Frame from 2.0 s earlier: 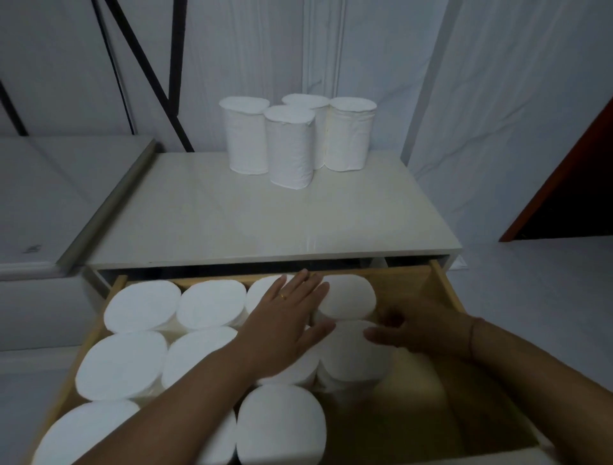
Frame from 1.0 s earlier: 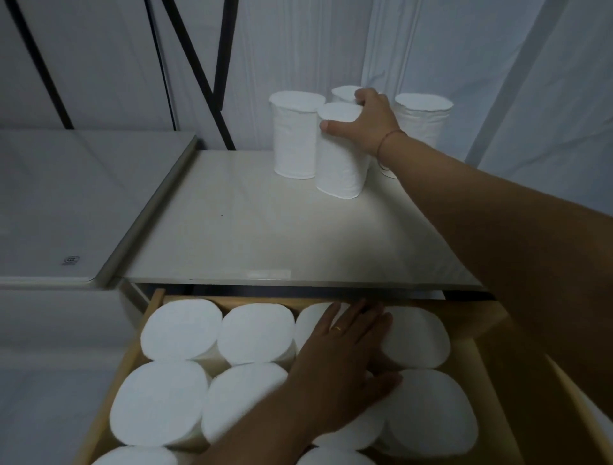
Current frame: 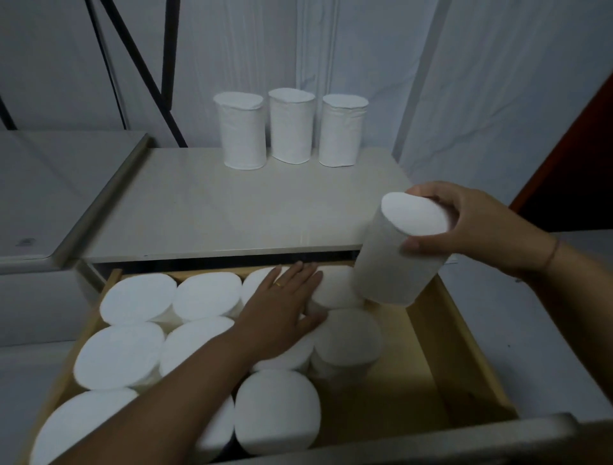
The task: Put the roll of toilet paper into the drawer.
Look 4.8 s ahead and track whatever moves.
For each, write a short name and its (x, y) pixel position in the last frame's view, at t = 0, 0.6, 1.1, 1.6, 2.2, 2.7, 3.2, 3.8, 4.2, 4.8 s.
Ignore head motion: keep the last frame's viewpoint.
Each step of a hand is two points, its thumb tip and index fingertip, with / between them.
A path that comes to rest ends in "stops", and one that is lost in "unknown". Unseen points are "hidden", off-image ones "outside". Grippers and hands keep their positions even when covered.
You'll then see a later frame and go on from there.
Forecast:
white toilet paper roll: (400, 249) (424, 285) (401, 326) (417, 355) (405, 403) (384, 404) (363, 405) (354, 406) stops
left hand: (324, 309)/(322, 266) (325, 309)/(323, 267) (325, 309)/(322, 268) (324, 310)/(323, 269) (325, 311)/(323, 269) (325, 309)/(323, 269) (324, 309)/(324, 267) (326, 310)/(323, 268) (327, 307)/(325, 267) (347, 306)/(345, 263)
right hand: (405, 246)/(399, 194) (422, 288)/(423, 236) (407, 342)/(386, 290) (406, 343)/(385, 326) (400, 391)/(380, 372) unknown

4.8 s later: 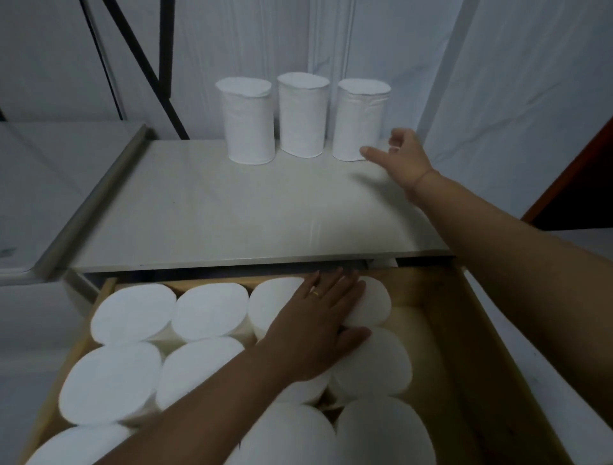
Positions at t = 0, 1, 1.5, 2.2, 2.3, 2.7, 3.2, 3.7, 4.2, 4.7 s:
white toilet paper roll: (359, 120) (350, 128) (389, 180) (456, 289) (444, 300) (430, 310) (424, 329) (420, 332) (415, 315) (418, 311)
left hand: (368, 326)/(365, 274) (367, 324)/(364, 274) (366, 324)/(366, 274) (369, 328)/(365, 278) (368, 328)/(365, 277) (365, 326)/(363, 277) (366, 327)/(365, 278) (366, 324)/(364, 278) (365, 326)/(364, 278) (389, 324)/(390, 277)
right hand: (360, 149)/(390, 133) (342, 130)/(350, 108) (386, 184)/(382, 146) (455, 309)/(452, 238) (443, 317)/(446, 250) (429, 327)/(432, 261) (428, 335)/(424, 285) (419, 345)/(404, 284) (414, 329)/(402, 271) (424, 322)/(414, 267)

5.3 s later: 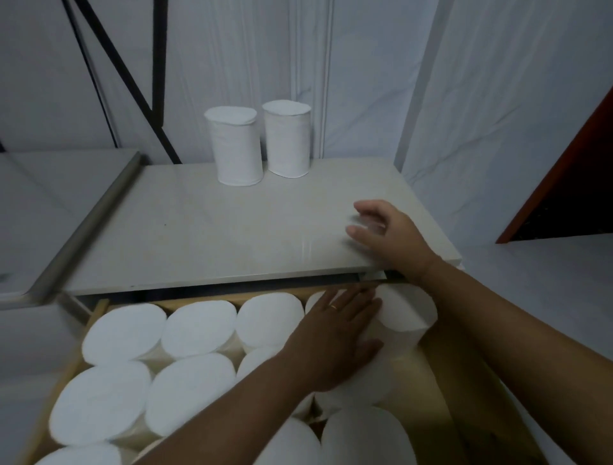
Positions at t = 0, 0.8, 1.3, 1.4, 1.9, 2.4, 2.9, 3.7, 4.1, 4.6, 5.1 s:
white toilet paper roll: (236, 146) (232, 144) (231, 149) (233, 150) (261, 183) (370, 229) (433, 280) (460, 331) (476, 352) (420, 380) (421, 374)
left hand: (381, 336)/(382, 291) (375, 340)/(375, 305) (375, 339)/(372, 300) (375, 333)/(372, 291) stops
right hand: (348, 228)/(353, 204) (228, 157)/(255, 140) (221, 163)/(248, 144) (223, 164)/(251, 146) (257, 204)/(277, 169) (361, 256)/(372, 204) (431, 313)/(424, 251) (488, 357)/(460, 264) (512, 382)/(478, 284) (431, 404)/(416, 330) (430, 405)/(416, 325)

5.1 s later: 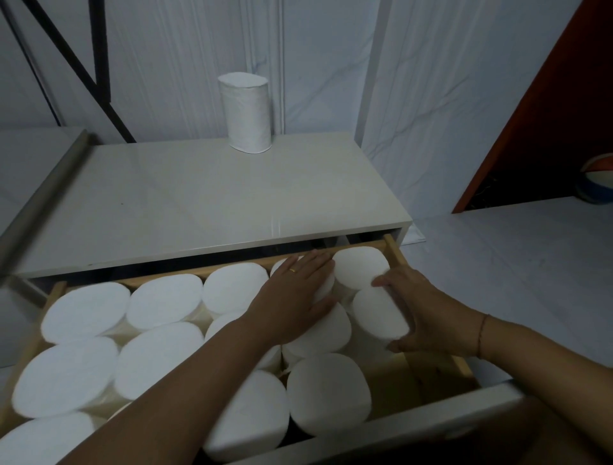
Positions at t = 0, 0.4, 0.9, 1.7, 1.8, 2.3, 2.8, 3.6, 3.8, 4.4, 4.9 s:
white toilet paper roll: (378, 324) (376, 325) (381, 310) stops
white toilet paper roll: (246, 112) (246, 112) (246, 112) (246, 111) (247, 111) (247, 118) (294, 177) (374, 253) (376, 256) (462, 343) (466, 347)
left hand: (334, 292)/(334, 254) (334, 292)/(334, 253) (274, 267)/(265, 226) (261, 260)/(254, 225) (261, 262)/(254, 226) (262, 265)/(254, 227) (266, 265)/(253, 227) (344, 315)/(331, 255) (347, 315)/(335, 252) (428, 366)/(415, 290) (432, 377)/(422, 290)
right hand: (384, 347)/(372, 280) (365, 320)/(360, 260) (310, 228)/(320, 193) (237, 137)/(274, 118) (235, 133)/(270, 115) (233, 138)/(262, 120) (283, 209)/(303, 169) (385, 268)/(387, 187) (375, 261)/(376, 198) (482, 348)/(442, 266) (474, 347)/(431, 264)

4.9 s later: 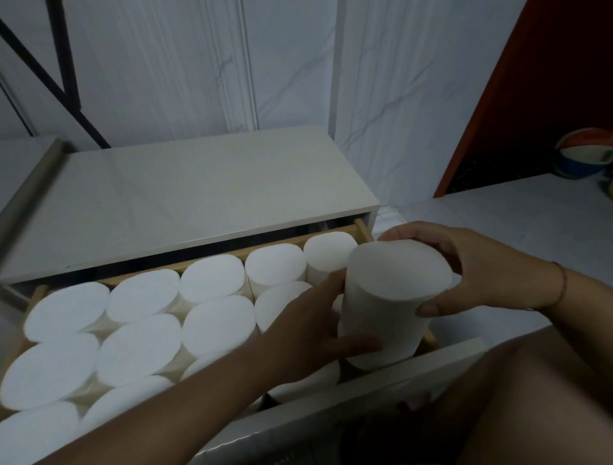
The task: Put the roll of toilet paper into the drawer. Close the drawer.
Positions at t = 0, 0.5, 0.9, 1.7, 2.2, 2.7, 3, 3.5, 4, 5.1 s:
white toilet paper roll: (391, 304) (394, 313) (382, 334) (372, 342) (369, 341) (348, 335) (348, 335) (348, 335) (348, 335) hidden
wooden drawer with pale front: (216, 351) (216, 351) (216, 351) (216, 351) (216, 351) (223, 344) (224, 333) (223, 308) (223, 284) (223, 271)
left hand: (383, 340)/(371, 263) (386, 326)/(379, 268) (364, 316)/(372, 301) (359, 332)/(371, 302) (366, 355)/(367, 304) (206, 433)/(200, 362) (198, 404)/(182, 363) (196, 343)/(177, 304) (194, 277)/(174, 244) (189, 259)/(178, 230)
right hand: (414, 309)/(378, 239) (415, 333)/(379, 261) (395, 358)/(370, 300) (381, 325)/(373, 312) (352, 342)/(357, 293) (283, 385)/(312, 344) (274, 368)/(311, 328) (260, 325)/(289, 272) (250, 263)/(276, 225) (247, 234)/(272, 216)

